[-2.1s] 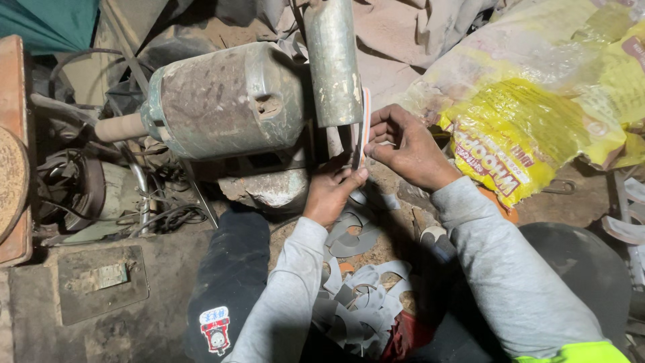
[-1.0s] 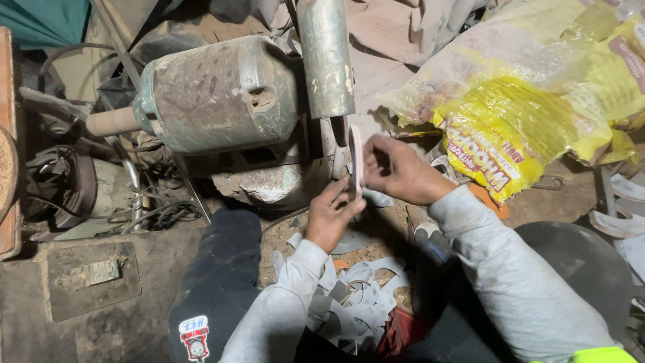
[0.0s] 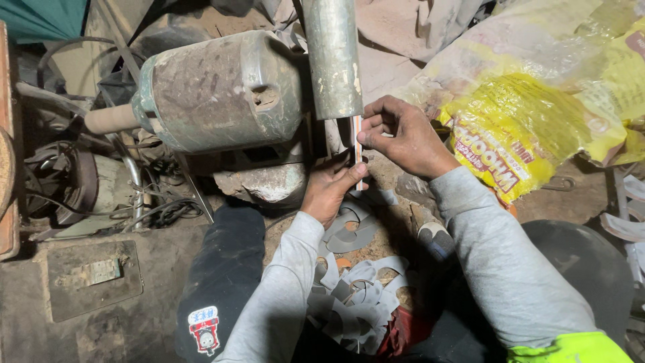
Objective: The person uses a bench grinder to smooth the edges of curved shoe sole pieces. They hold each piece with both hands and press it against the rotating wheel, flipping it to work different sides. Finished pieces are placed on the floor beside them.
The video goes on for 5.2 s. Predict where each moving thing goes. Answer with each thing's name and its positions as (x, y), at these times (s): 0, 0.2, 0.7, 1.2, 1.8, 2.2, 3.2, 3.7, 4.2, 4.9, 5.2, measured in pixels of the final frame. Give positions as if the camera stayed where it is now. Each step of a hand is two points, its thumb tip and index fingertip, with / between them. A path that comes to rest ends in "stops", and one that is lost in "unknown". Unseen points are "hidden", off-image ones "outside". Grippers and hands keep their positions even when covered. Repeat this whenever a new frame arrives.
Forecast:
curved grey sole piece with orange-striped edge: (358, 144) (357, 140) (374, 173) (368, 151) (366, 151) (373, 164) (406, 147) (374, 115) (352, 120) (352, 132) (363, 127)
left hand: (362, 167)/(361, 150) (363, 166)/(362, 148) (386, 212)/(377, 182) (376, 192)/(370, 161) (374, 194)/(362, 162) (383, 201)/(371, 169) (402, 184)/(387, 157) (382, 161)/(374, 133) (359, 160)/(350, 130) (360, 166)/(359, 134) (367, 175)/(349, 139)
right hand: (362, 137)/(364, 118) (361, 140)/(363, 124) (382, 193)/(380, 171) (376, 161)/(377, 138) (373, 165)/(371, 141) (385, 176)/(381, 144) (418, 119)/(430, 124) (378, 127)/(379, 111) (352, 128)/(351, 110) (356, 125)/(359, 105) (369, 139)/(373, 116)

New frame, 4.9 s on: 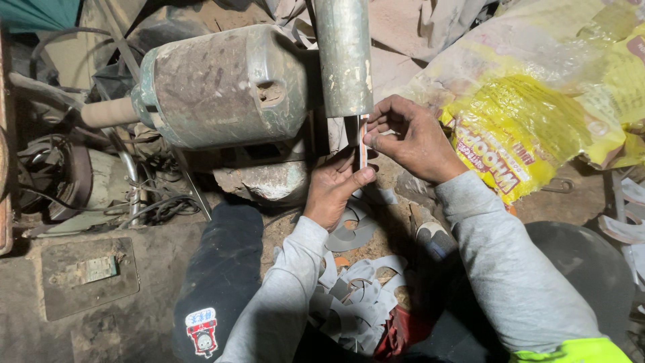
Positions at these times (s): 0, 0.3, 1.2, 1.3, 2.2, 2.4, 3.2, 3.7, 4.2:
curved grey sole piece with orange-striped edge: (364, 144) (371, 142) (381, 163) (387, 163) (443, 167) (463, 154) (458, 126) (522, 22) outside
left hand: (370, 174)/(369, 145) (375, 181)/(359, 149) (405, 204)/(389, 169) (411, 206)/(385, 164) (535, 236)/(492, 177) (571, 230)/(513, 163) (558, 179)/(485, 104) outside unknown
right hand: (368, 139)/(370, 122) (378, 151)/(382, 132) (388, 171)/(392, 151) (403, 171)/(406, 145) (496, 178)/(492, 146) (556, 157)/(546, 109) (620, 80)/(590, 10) outside unknown

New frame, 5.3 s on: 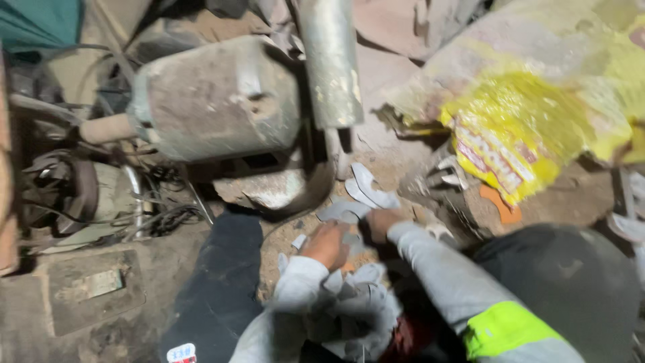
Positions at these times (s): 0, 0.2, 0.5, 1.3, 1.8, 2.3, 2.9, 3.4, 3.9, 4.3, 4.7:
curved grey sole piece with orange-striped edge: (354, 240) (340, 227) (331, 229) (390, 179) (373, 162) (367, 149) (363, 174) (370, 155) (370, 157) (388, 165) (374, 149)
left hand: (348, 247)/(351, 228) (356, 256)/(356, 242) (364, 257)/(361, 237) (389, 227)/(390, 212) (377, 194)/(382, 203) (369, 177)/(374, 187) (357, 208)/(350, 211) (374, 189)/(376, 196) (373, 190)/(378, 197) (422, 192)/(427, 194) (422, 181)/(420, 196)
right hand: (363, 239)/(364, 231) (343, 252)/(335, 222) (335, 261)/(325, 235) (374, 159)/(379, 158) (361, 136)/(363, 134) (355, 119)/(359, 120) (375, 164)/(374, 154) (365, 129)/(372, 128) (358, 129)/(371, 131) (368, 150)/(375, 149) (362, 138)/(372, 136)

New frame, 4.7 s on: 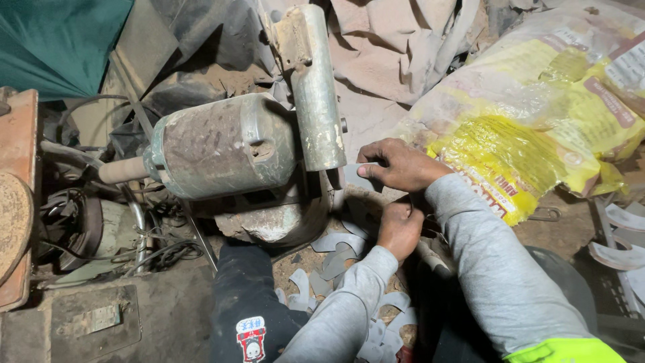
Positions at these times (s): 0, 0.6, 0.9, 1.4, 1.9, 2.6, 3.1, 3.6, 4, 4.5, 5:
curved grey sole piece with orange-striped edge: (371, 182) (368, 178) (384, 191) (361, 189) (377, 197) (365, 180) (363, 174) (387, 189) (365, 189) (361, 194) (368, 196)
left hand: (418, 211)/(418, 226) (417, 206)/(417, 219) (403, 213)/(411, 212) (359, 218)/(358, 205) (383, 227)/(382, 217) (421, 210)/(421, 215) (417, 205)/(422, 203) (406, 206)/(411, 208) (364, 209)/(373, 206) (350, 227)/(347, 211) (384, 228)/(387, 209)
right hand: (359, 172)/(369, 170) (357, 163)/(365, 163) (356, 159)/(360, 153) (364, 173)/(363, 157) (372, 180)/(369, 170) (360, 171)/(363, 168) (358, 163)/(362, 160) (355, 154)/(358, 148) (352, 145)/(357, 146) (371, 184)/(368, 164) (370, 162)/(374, 168)

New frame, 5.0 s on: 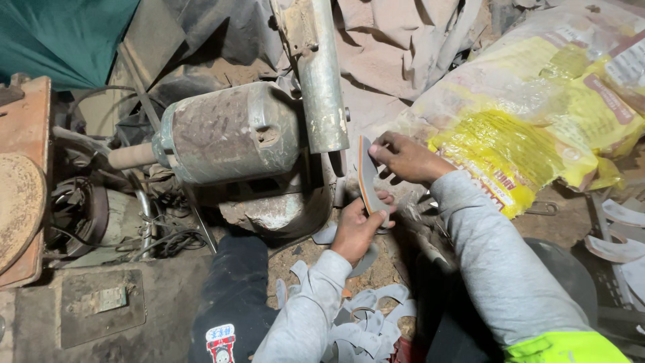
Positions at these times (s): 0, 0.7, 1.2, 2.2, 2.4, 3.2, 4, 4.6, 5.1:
curved grey sole piece with orange-striped edge: (369, 182) (364, 173) (368, 196) (366, 170) (367, 181) (383, 218) (384, 175) (385, 175) (393, 184)
left hand: (384, 212)/(387, 195) (382, 188)/(392, 182) (390, 222)/(394, 209) (381, 180)/(395, 173) (384, 195)/(397, 188) (375, 213)/(363, 216) (411, 199)/(418, 211) (413, 205)/(415, 213) (396, 220)/(378, 199)
right hand: (371, 148)/(375, 154) (354, 134)/(365, 139) (360, 166)/(372, 166) (349, 129)/(364, 136) (350, 141)/(365, 149) (387, 217)/(374, 191) (361, 148)/(364, 153) (358, 152)/(366, 154) (384, 158)/(394, 155)

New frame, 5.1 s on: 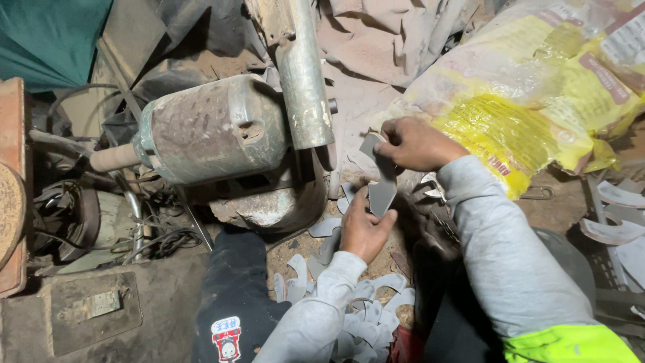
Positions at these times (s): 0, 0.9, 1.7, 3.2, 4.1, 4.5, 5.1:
curved grey sole piece with orange-striped edge: (384, 175) (358, 153) (356, 147) (342, 149) (362, 174) (368, 179) (353, 153)
left hand: (388, 212)/(370, 192) (417, 182)/(425, 175) (409, 172)/(418, 165) (359, 175)/(367, 176) (356, 206)/(355, 198) (410, 192)/(417, 195) (435, 172)/(442, 155)
right hand: (373, 150)/(384, 146) (356, 150)/(366, 148) (358, 146)/(367, 144) (337, 128)/(348, 129) (383, 168)/(385, 163) (358, 155)/(365, 156) (354, 147)/(355, 134)

